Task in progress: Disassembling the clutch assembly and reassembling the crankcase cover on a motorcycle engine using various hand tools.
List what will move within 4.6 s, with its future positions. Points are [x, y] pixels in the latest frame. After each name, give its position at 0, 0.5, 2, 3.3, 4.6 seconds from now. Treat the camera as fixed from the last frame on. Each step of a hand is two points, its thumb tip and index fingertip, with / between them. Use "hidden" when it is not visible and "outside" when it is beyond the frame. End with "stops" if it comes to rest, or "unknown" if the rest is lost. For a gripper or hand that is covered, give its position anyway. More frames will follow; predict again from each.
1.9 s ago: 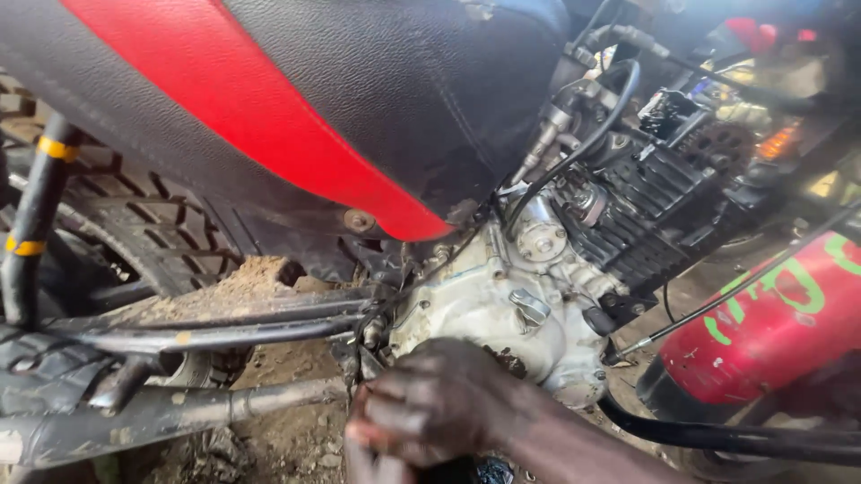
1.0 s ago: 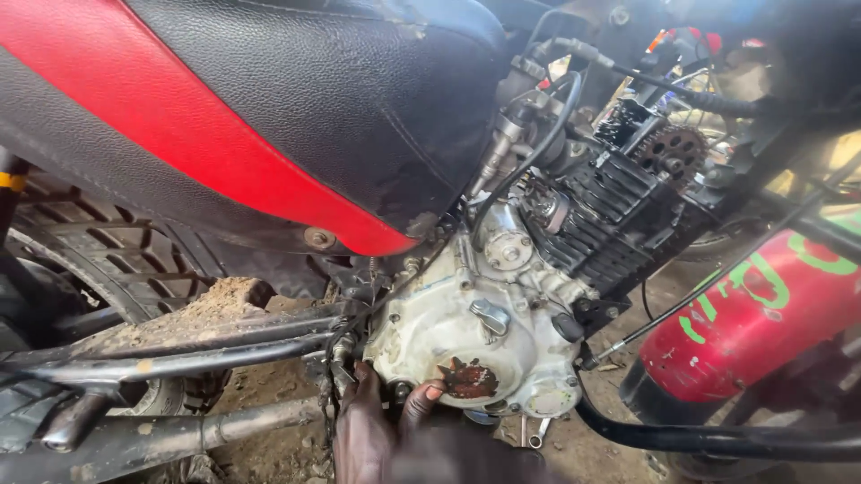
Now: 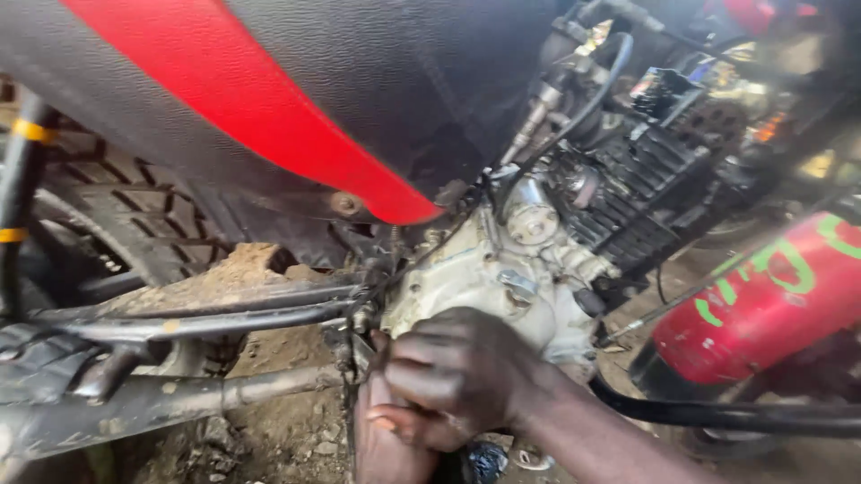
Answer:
silver crankcase cover: [487, 298] [460, 320] [441, 319] [446, 315] [460, 324]
metal clutch lever arm: [518, 285] [481, 284] [463, 270] [502, 260] [463, 285]
left hand: [413, 377]/[407, 352] [434, 363]/[393, 379] [431, 367]/[394, 384] [468, 373]/[370, 377] [457, 378]/[363, 376]
right hand: [374, 409]/[421, 401] [502, 299]/[508, 283] [443, 285]/[478, 295] [485, 247]/[506, 244] [673, 361]/[627, 336]

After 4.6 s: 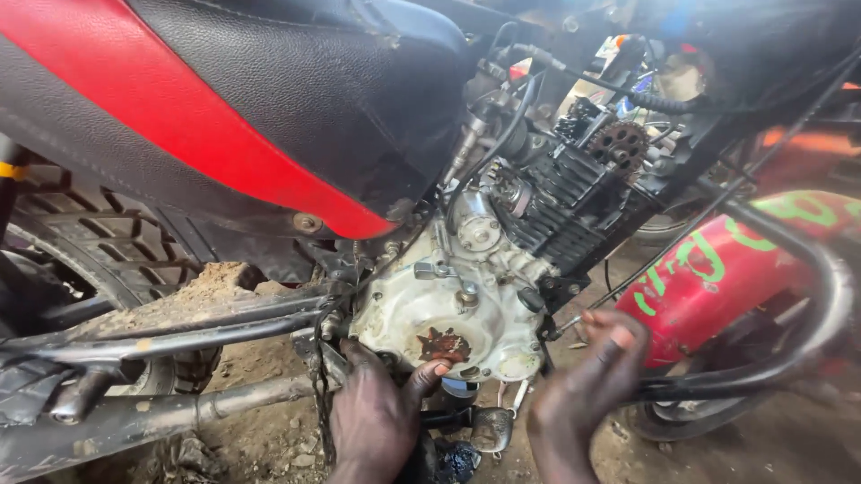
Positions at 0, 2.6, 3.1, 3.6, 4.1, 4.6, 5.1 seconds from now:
silver crankcase cover: [447, 317] [464, 325] stops
steel cover bolt: hidden [532, 318] [515, 302] [520, 297] stops
steel cover bolt: hidden hidden hidden hidden hidden [470, 421] [411, 341]
left hand: [445, 366]/[358, 369] outside [442, 422]/[464, 403] [443, 416]/[463, 405] [439, 412]/[461, 403] [482, 396]/[477, 390] [406, 347]/[419, 346]
right hand: [628, 336]/[594, 320] [539, 345]/[543, 328] [520, 320]/[525, 313] [526, 328]/[531, 310] [529, 313]/[528, 313] [466, 459]/[460, 428] [414, 377]/[414, 348]

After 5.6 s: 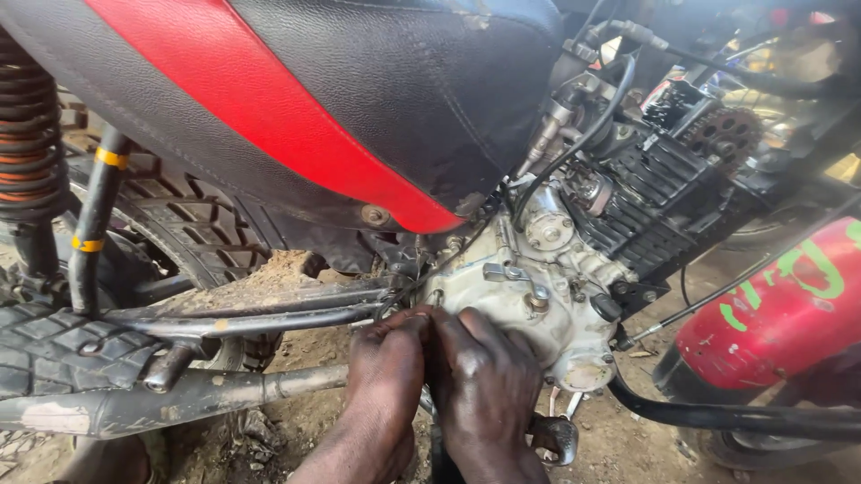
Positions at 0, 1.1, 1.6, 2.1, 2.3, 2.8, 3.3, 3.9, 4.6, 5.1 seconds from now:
steel cover bolt: hidden hidden hidden [589, 476] [629, 374] [625, 344] [624, 348] [609, 363] stops
left hand: [419, 331]/[451, 316] [441, 313]/[452, 331] [443, 317]/[432, 340] [442, 331]/[431, 311] [481, 363]/[439, 324] [470, 387]/[444, 320] [478, 395]/[453, 327] [478, 395]/[452, 324] [438, 412]/[430, 336] [420, 367]/[428, 359]

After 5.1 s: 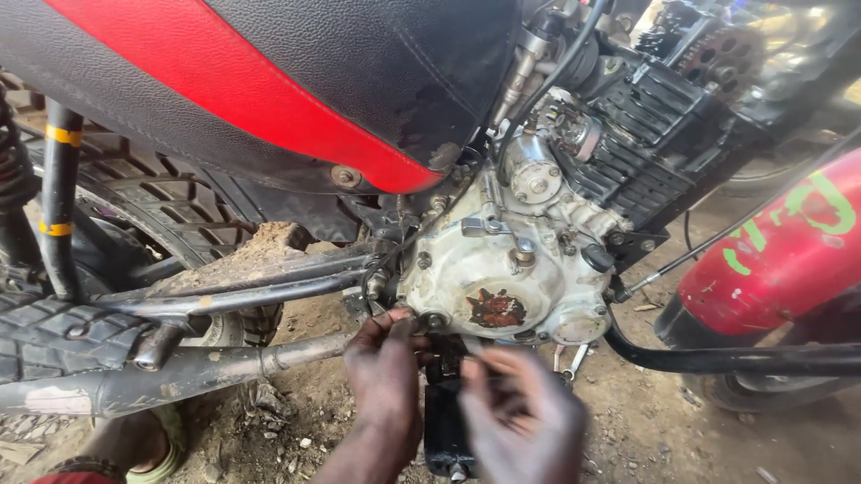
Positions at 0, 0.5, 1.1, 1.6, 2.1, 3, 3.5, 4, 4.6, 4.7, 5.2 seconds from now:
clutch cable with metal bracket: [646, 281] [646, 281] [646, 281] [646, 281] [646, 281] [646, 281] [646, 281] [646, 281] [646, 262] [648, 264] [706, 279]
steel cover bolt: [568, 245] [568, 245] [568, 245] [568, 245] [568, 245] [571, 239] [607, 284] hidden hidden hidden hidden
steel cover bolt: [471, 344] [397, 304] [398, 302] [398, 297] [395, 298] hidden hidden hidden hidden hidden hidden
left hand: [406, 325]/[413, 317] [386, 306]/[397, 306] [392, 306]/[392, 307] [394, 306]/[387, 301] [395, 314]/[398, 317] [436, 293]/[422, 320] [476, 240]/[486, 211] [474, 233]/[490, 196] [511, 311]/[495, 236] [515, 311]/[495, 236] [517, 320]/[493, 232]
right hand: [475, 384]/[487, 358] [406, 339]/[400, 312] [513, 357]/[506, 335] [603, 351]/[592, 335] [593, 345]/[580, 337] [567, 258]/[570, 280] [628, 271]/[610, 266] [671, 202]/[647, 184] [669, 226]/[663, 241] [687, 223]/[662, 241] [808, 181]/[790, 197]

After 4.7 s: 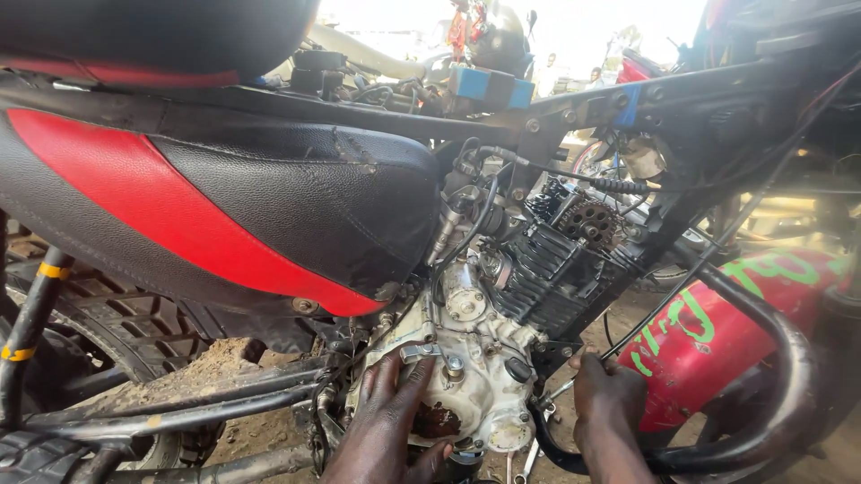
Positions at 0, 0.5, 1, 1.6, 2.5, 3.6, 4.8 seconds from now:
clutch cable with metal bracket: [562, 389] [591, 408] [509, 339] [515, 323] [506, 336] [506, 344] [502, 343]
left hand: [451, 441]/[433, 371] [452, 450]/[430, 368] [434, 400]/[434, 351] [414, 385]/[421, 339] [416, 387]/[429, 359] [447, 423]/[431, 384] [442, 426]/[430, 381]
right hand: [590, 351]/[575, 365] [649, 326]/[639, 338] [514, 335]/[504, 342] [511, 331]/[516, 343] [508, 369]/[510, 342] [499, 394]/[509, 378] [501, 388]/[500, 382]

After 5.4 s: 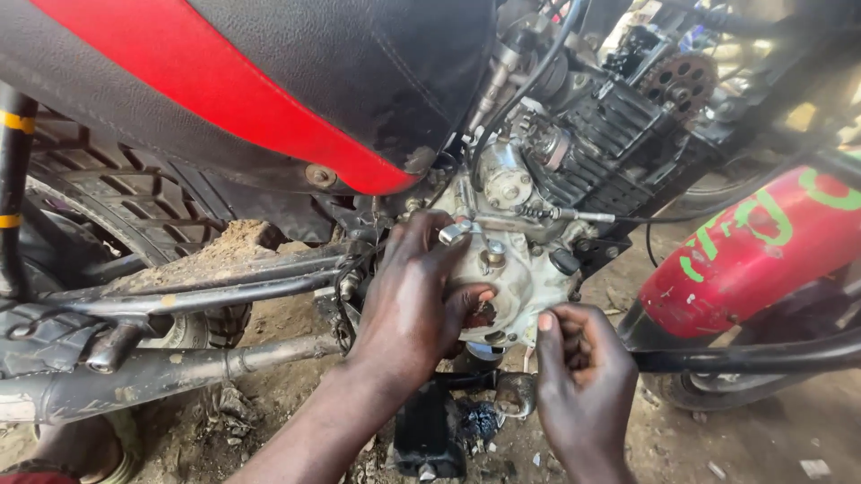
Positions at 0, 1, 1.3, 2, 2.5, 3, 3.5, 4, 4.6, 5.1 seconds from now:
metal clutch lever arm: [459, 231] [459, 231] [459, 231] [461, 235] [480, 253] [480, 253] [480, 253] [480, 253] [480, 253] hidden
clutch cable with metal bracket: [562, 214] [562, 219] [562, 215] hidden hidden [587, 227] [587, 227] [587, 227] [587, 227] hidden
steel cover bolt: hidden hidden [581, 324] [474, 222] [464, 224] [461, 223] [470, 232] [469, 230] [460, 220] hidden
left hand: [480, 297]/[463, 246] [489, 306]/[468, 263] [492, 300]/[464, 252] [488, 298]/[459, 231] [482, 290]/[461, 219] [454, 266]/[461, 236] [463, 254]/[459, 244] [459, 255]/[459, 252] [369, 470]/[365, 469] outside

